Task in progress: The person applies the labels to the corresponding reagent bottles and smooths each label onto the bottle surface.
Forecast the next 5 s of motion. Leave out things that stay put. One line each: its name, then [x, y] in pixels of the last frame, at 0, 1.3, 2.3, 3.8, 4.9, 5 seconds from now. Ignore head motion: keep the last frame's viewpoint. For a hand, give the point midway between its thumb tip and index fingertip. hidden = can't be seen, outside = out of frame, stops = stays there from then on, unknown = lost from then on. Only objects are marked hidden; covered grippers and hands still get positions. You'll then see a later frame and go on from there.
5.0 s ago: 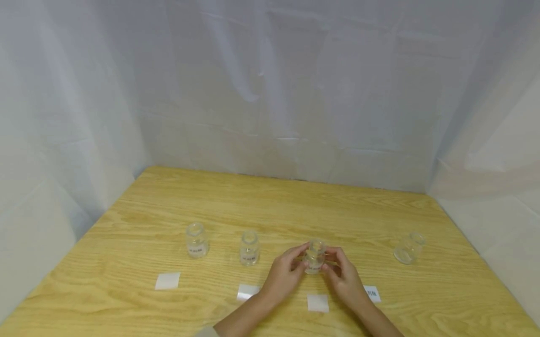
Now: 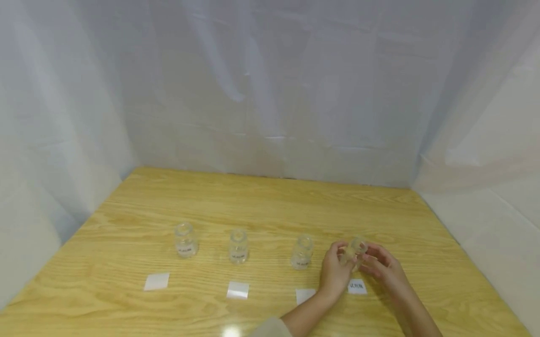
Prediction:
white label with printed text: [357, 286] [357, 286] [356, 286] [362, 277] stops
left hand: [343, 247] [340, 280] [340, 283] [346, 268] stops
right hand: [353, 247] [354, 269] [350, 279] [358, 267] [359, 261] [359, 262]

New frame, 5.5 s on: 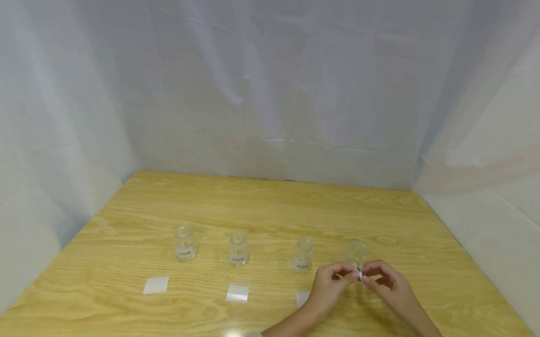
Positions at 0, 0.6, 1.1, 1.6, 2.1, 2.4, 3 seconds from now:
white label with printed text: [361, 275] [358, 275] [361, 275] [363, 271] [366, 267] [371, 265] [371, 265]
white label backing paper: hidden [355, 269] [354, 268] [354, 270] [349, 268] [348, 270] [359, 309]
left hand: [350, 269] [350, 271] [348, 269] [339, 264] [333, 262] [330, 266] [335, 294]
right hand: [353, 270] [349, 271] [354, 272] [360, 268] [366, 265] [371, 264] [371, 264]

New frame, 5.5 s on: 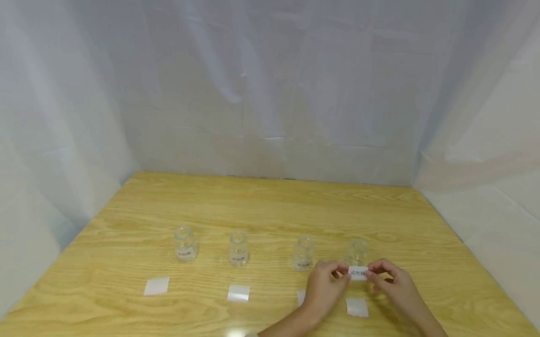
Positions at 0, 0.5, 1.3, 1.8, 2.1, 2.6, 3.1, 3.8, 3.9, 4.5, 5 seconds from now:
left hand: [341, 269] [339, 256] [338, 255] [338, 254] [338, 254] [338, 255] [334, 251] [344, 250] stops
right hand: [356, 267] [357, 267] [356, 265] [355, 263] stops

